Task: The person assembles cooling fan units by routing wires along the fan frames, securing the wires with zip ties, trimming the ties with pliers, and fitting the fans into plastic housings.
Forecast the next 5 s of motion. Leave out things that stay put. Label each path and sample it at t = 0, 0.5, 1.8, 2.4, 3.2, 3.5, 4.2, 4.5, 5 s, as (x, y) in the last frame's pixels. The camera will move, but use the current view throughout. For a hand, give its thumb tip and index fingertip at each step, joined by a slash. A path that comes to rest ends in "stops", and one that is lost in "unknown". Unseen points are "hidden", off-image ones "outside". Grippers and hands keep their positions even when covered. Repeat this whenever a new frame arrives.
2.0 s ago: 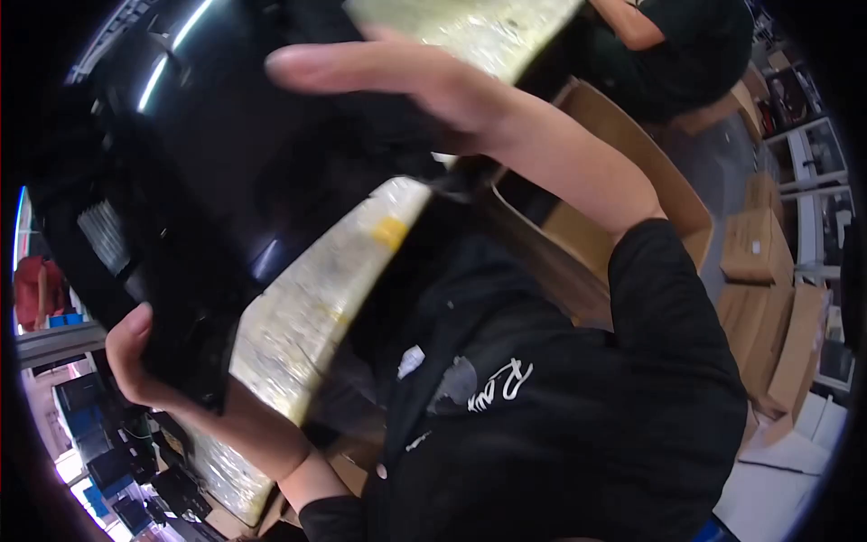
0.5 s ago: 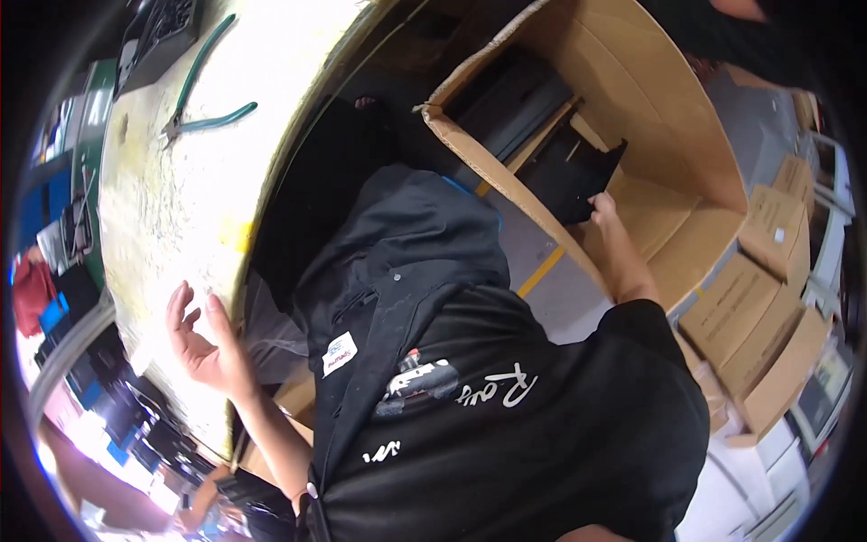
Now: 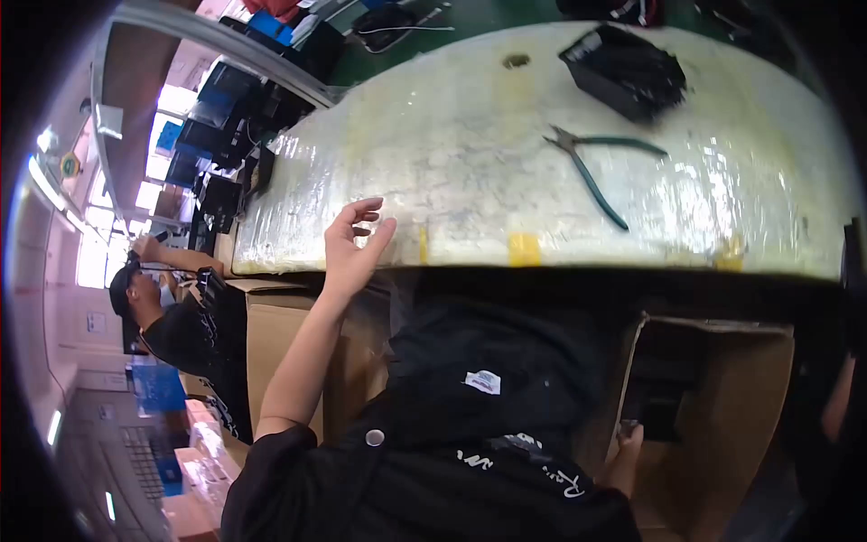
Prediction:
black cooling fan unit with wires: (383, 27) (383, 27) (330, 23) (348, 127) (405, 153) (410, 150) (412, 158) (379, 144) (312, 151)
black zip tie: hidden hidden hidden hidden hidden hidden hidden (554, 7) (338, 173)
left hand: (390, 223)/(380, 203) (362, 219)/(358, 228) (323, 107)/(242, 97) (370, 182)/(387, 149) (374, 195)/(384, 172) (362, 167)/(371, 151) (361, 182)/(363, 165) (357, 174)/(359, 153) (337, 173)/(345, 169)
right hand: (637, 421)/(632, 418) (744, 115)/(748, 105) outside (451, 76)/(459, 55) (433, 163)/(439, 167) (354, 198)/(359, 196) (642, 57)/(646, 51) (566, 11)/(569, 10) (354, 176)/(359, 169)

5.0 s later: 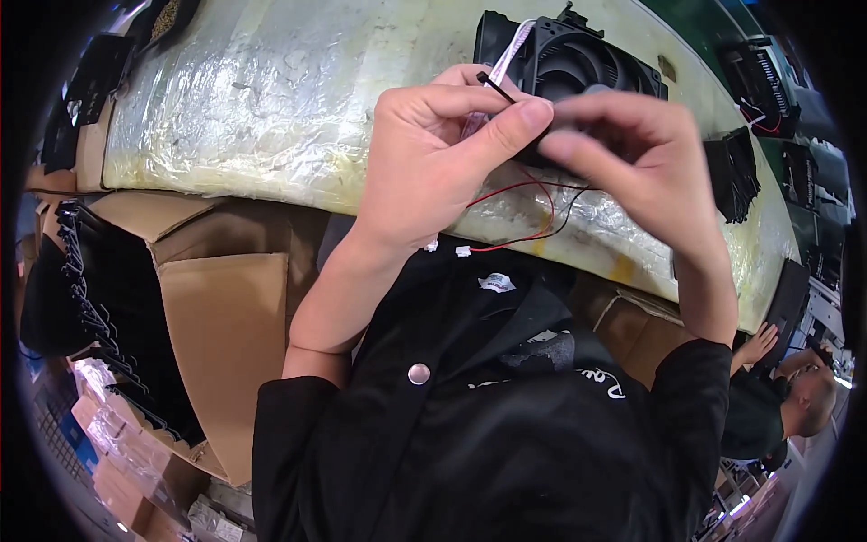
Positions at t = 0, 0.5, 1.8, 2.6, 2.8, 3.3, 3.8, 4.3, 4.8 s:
black cooling fan unit with wires: (576, 75) (585, 141) (570, 111) (575, 139) (578, 141) (583, 134) (579, 131) stops
black zip tie: (499, 89) (533, 163) hidden hidden (484, 110) (511, 87) (512, 89) (508, 85) (506, 83)
left hand: (542, 119)/(547, 112) (531, 148)/(530, 139) (463, 107)/(473, 86) (481, 139)/(478, 101) (472, 123)/(476, 74) (500, 92)/(502, 83) (509, 104)/(469, 45) stops
right hand: (558, 138)/(544, 113) (505, 86)/(471, 76) outside (520, 71)/(534, 64) (524, 71)/(535, 70) (539, 72)/(520, 70) (539, 69)/(525, 71) (533, 71)/(520, 73) (526, 70)/(514, 66)

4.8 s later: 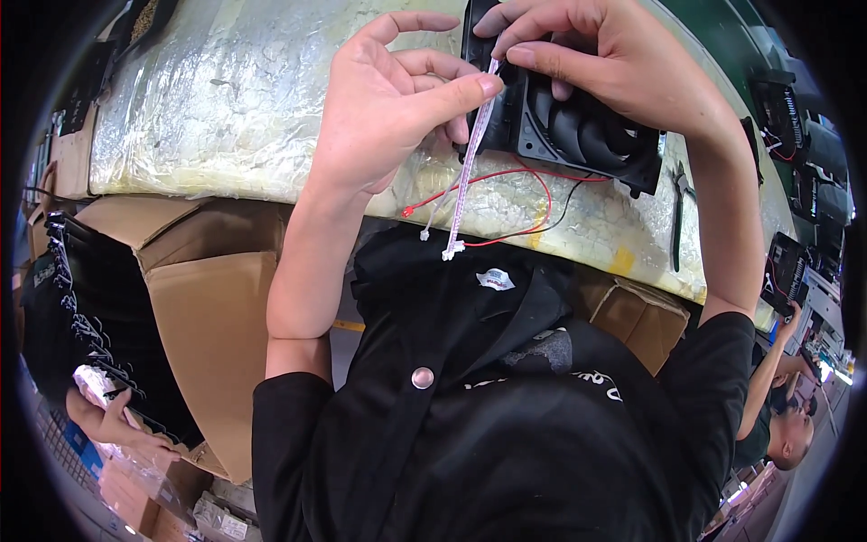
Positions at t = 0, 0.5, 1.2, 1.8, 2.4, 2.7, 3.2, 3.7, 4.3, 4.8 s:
black cooling fan unit with wires: (576, 117) (577, 120) (566, 99) (577, 73) (574, 96) (582, 96) (556, 102) (558, 101) (537, 130) (559, 112)
black zip tie: (497, 68) (503, 70) (514, 108) (496, 120) (475, 104) (482, 98) (470, 97) (470, 87) (468, 99) (467, 110)
green-handled cutting pliers: (680, 203) (680, 203) (680, 203) (680, 203) (680, 196) (682, 201) (572, 116) (577, 117) (578, 138) (553, 150)
left hand: (500, 84)/(450, 29) (504, 80)/(497, 51) (494, 124)/(506, 107) (474, 128)/(488, 108) (473, 113)/(474, 96) (474, 110)/(469, 93) (473, 112)/(464, 98) (474, 101)/(463, 92) (485, 100)/(467, 73) (490, 131)/(479, 129)
right hand: (520, 54)/(506, 50) (527, 67)/(530, 68) (576, 162)/(583, 100) (522, 150)/(524, 138) (674, 213)/(688, 187) (672, 201)/(686, 166) (613, 146)/(583, 84) (613, 168)/(590, 88) (602, 174)/(582, 128) (613, 179)/(581, 122)

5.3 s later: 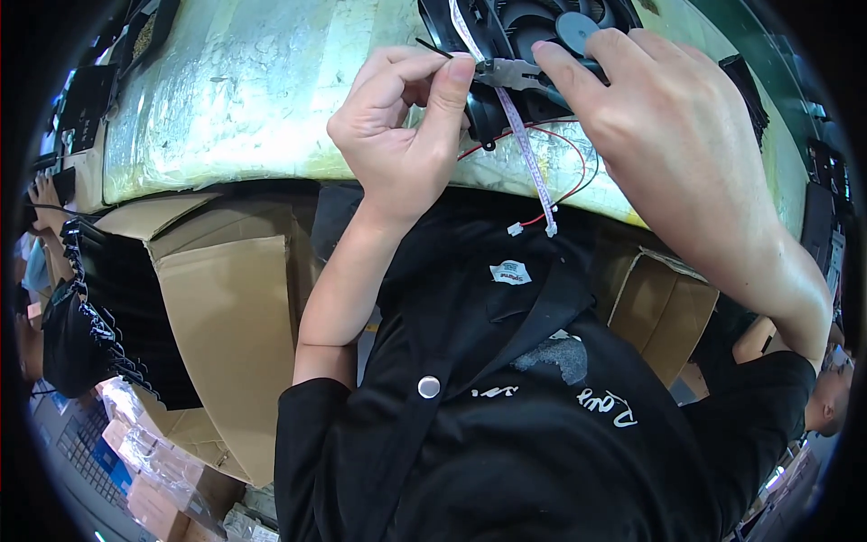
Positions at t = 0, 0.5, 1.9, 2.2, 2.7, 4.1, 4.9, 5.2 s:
black cooling fan unit with wires: (542, 47) (526, 54) (572, 36) (744, 114) (749, 230) (667, 212) (636, 185) (641, 154)
black zip tie: (447, 53) (462, 72) (545, 48) hidden hidden hidden hidden hidden
green-handled cutting pliers: (538, 76) (595, 90) (715, 149) stops
left hand: (470, 69)/(462, 68) (326, 109)/(326, 108) (345, 148)/(353, 142) unknown
right hand: (620, 100)/(554, 43) (647, 105)/(603, 50) (611, 105)/(610, 23) (781, 179)/(779, 127) (773, 313)/(770, 225) (735, 278)/(725, 226) (687, 298)/(677, 264) (762, 202)/(732, 169)

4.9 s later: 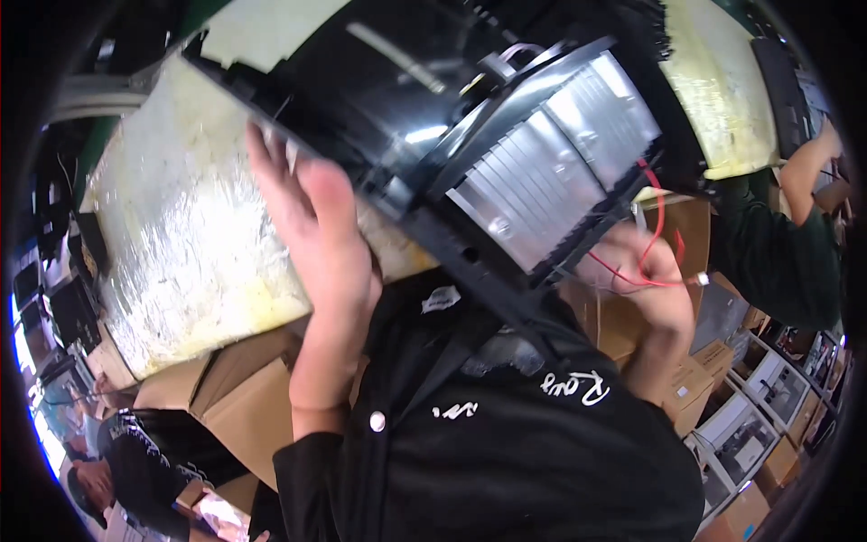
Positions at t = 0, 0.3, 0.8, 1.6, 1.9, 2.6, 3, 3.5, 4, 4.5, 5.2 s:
black cooling fan unit with wires: (549, 169) (518, 152) hidden outside outside outside outside outside outside outside hidden
black plastic housing: (420, 108) (431, 81) outside outside outside outside outside outside outside outside hidden
black cooling fan unit with wires: hidden hidden hidden outside outside (385, 172) (418, 215) (427, 224) (408, 152) (387, 143) (431, 130)
left hand: (347, 162)/(277, 126) (490, 293)/(371, 190) unknown
right hand: (636, 275)/(618, 237) (688, 127)/(639, 102) unknown

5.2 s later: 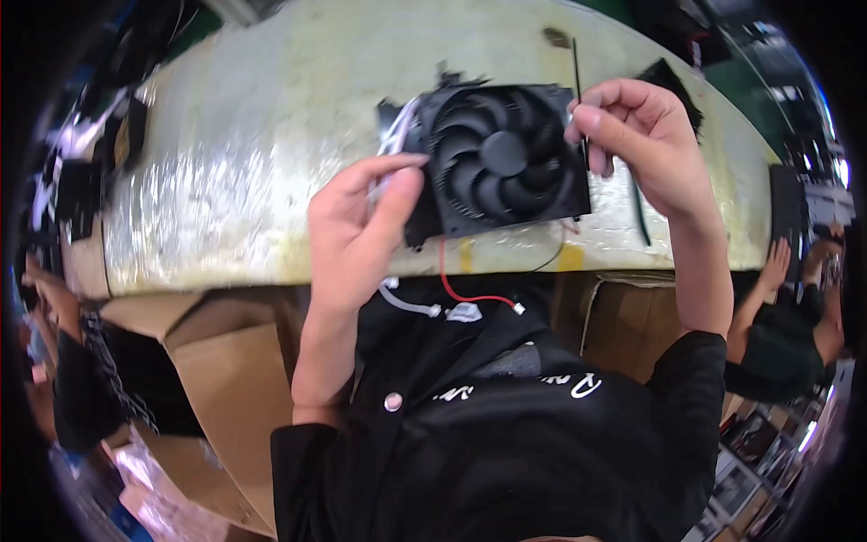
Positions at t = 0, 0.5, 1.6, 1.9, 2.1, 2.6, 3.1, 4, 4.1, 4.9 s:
black cooling fan unit with wires: (499, 156) (465, 145) (463, 170) (463, 178) (473, 191) (478, 196) (480, 191) (472, 185) (474, 182) (470, 145)
black zip tie: (578, 95) (455, 198) hidden hidden hidden hidden (418, 169) (416, 165) (417, 168) (438, 184)
left hand: (407, 181)/(415, 157) (406, 150)/(435, 163) (386, 174)/(400, 150) (385, 185)/(405, 159) (403, 205)/(424, 179) (411, 219)/(417, 182) (414, 184)/(421, 170) (426, 180)/(410, 163) (428, 182)/(411, 167) (427, 199)/(433, 183)
right hand: (585, 113)/(577, 113) (482, 253)/(450, 206) (400, 102)/(388, 88) (419, 124)/(410, 110) (421, 145)/(410, 136) (440, 159)/(445, 163) (427, 154)/(409, 132) (431, 159)/(404, 118) (424, 157)/(401, 116) (460, 226)/(453, 166)

